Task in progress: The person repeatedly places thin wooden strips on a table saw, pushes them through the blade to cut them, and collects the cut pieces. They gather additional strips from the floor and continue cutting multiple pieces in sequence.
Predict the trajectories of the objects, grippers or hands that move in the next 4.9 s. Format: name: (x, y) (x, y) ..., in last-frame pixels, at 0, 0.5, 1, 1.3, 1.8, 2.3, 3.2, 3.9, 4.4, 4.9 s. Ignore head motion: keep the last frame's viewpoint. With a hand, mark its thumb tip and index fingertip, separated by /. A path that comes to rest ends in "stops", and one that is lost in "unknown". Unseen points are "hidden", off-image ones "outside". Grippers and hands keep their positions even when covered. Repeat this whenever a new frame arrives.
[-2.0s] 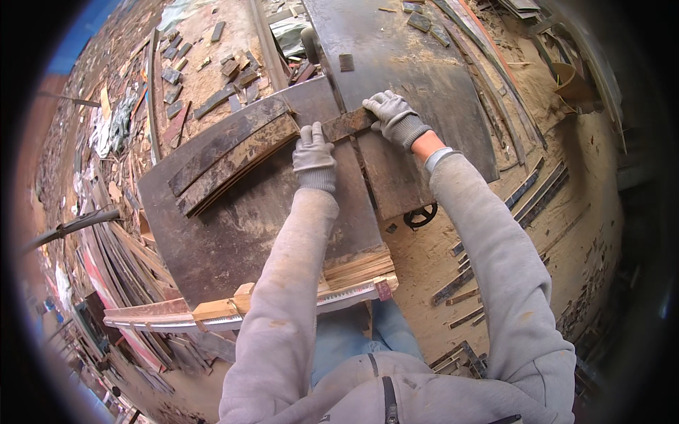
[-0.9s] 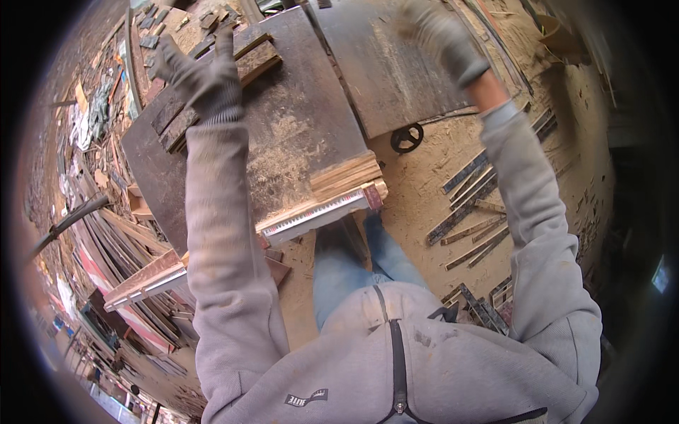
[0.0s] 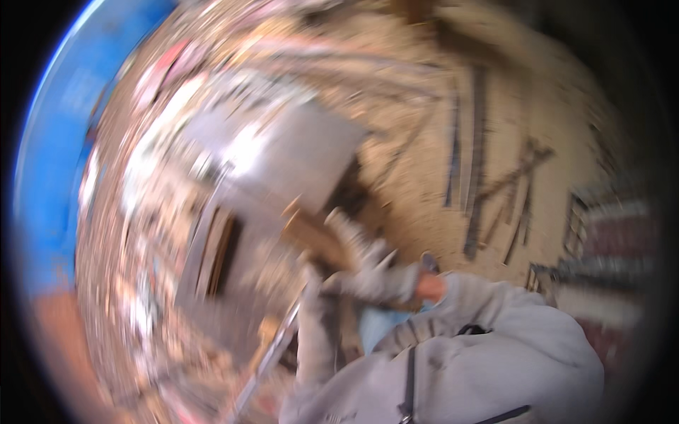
stack of short cut wood strips: (317, 240) (512, 195) (583, 176) hidden hidden hidden hidden hidden hidden hidden
bundle of long plywood strips: hidden (509, 163) (509, 163) (509, 163) (509, 163) (509, 163) (501, 180) (513, 223) (497, 221) (495, 223)
left hand: (309, 263)/(335, 235) (399, 255)/(398, 256) (426, 259)/(428, 264) (440, 272)/(444, 273) (443, 270)/(444, 269) (466, 201)/(460, 180) (472, 248)/(463, 237) (513, 187)/(508, 191) (503, 203)/(504, 203) (500, 216)/(499, 219)
right hand: (324, 282)/(333, 217) (518, 194)/(505, 197) (589, 166)/(580, 167) (523, 258)/(521, 262) (503, 273)/(502, 279) (505, 249)/(505, 251) (492, 205)/(498, 204) (491, 370)/(496, 371) (569, 372)/(573, 371) (589, 197)/(593, 197)

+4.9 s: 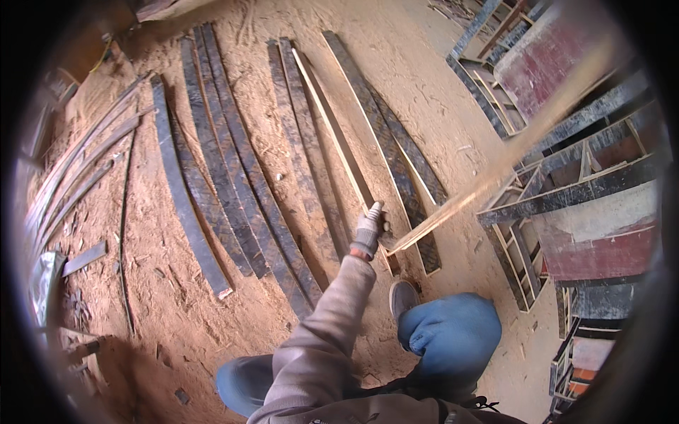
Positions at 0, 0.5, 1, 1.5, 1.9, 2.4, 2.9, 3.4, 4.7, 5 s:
bundle of long plywood strips: (377, 223) (343, 169) (341, 161) (338, 193) (330, 184) (340, 207) (348, 225) (345, 226) (351, 235) (349, 232)
dark-faced plywood strip: (300, 154) (300, 154) (300, 154) (319, 206) (297, 199) (316, 208) hidden hidden hidden hidden
left hand: (378, 202)/(384, 204) (367, 213)/(372, 221) (342, 238)/(315, 233) (342, 248)/(333, 248) (303, 222)/(317, 228) (325, 215)/(332, 217) (338, 217)/(343, 217) (348, 229)/(353, 227) (349, 233)/(356, 232) (355, 233)/(359, 232)
right hand: (552, 31)/(554, 31) (346, 195)/(376, 174) (340, 186)/(354, 185) (331, 209)/(353, 185) (329, 205)/(343, 192) (342, 202)/(336, 208) (347, 202)/(338, 202) (352, 192)/(336, 193) (349, 222)/(349, 225) (350, 214)/(359, 225)

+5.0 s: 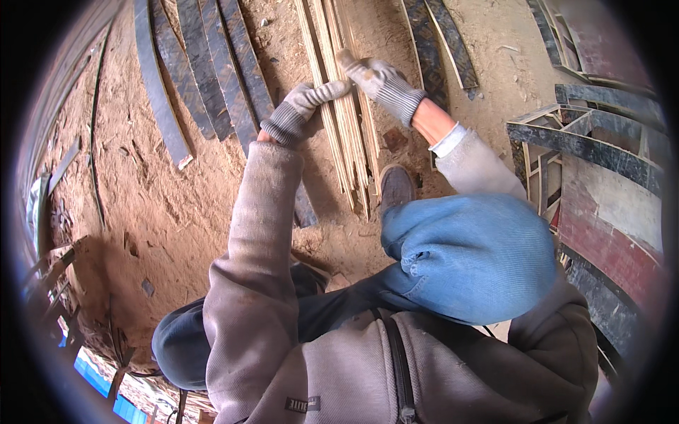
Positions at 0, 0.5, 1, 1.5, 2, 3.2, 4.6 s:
bundle of long plywood strips: (335, 85) (329, 71) (333, 87) (329, 29) (270, 43) outside outside
left hand: (341, 84)/(349, 86) (337, 92)/(344, 88) (340, 91)/(347, 93) (363, 94)/(346, 101) (439, 234)/(393, 234) outside outside
right hand: (339, 62)/(353, 82) (327, 59)/(358, 90) (343, 82)/(347, 105) (307, 67)/(365, 37) (329, 162)/(356, 151) unknown

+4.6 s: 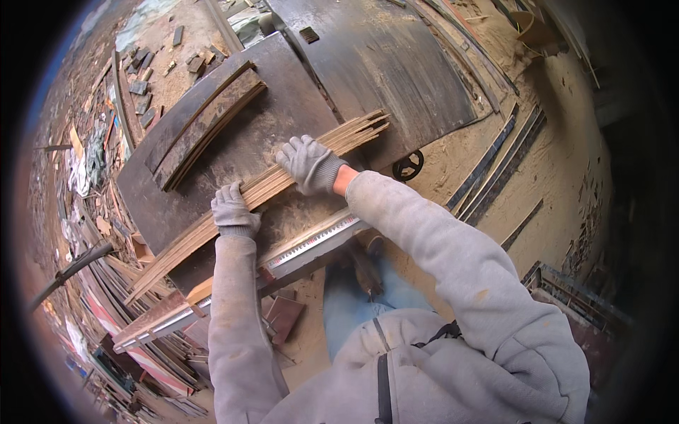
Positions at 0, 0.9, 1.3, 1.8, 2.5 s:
bundle of long plywood strips: (267, 184) (230, 251) (248, 266) (176, 132) (198, 183)
sliding saw table with ruler fence: (249, 159) (217, 250) (238, 267) (166, 120) (187, 175)
left hand: (256, 209)/(238, 179) (229, 259)/(211, 244) (244, 275)/(227, 261) (174, 154)/(164, 134) (196, 198)/(179, 181)
right hand: (295, 176)/(286, 158) (247, 247)/(240, 234) (267, 267)/(260, 255) (188, 128)/(184, 114) (212, 179)/(206, 165)

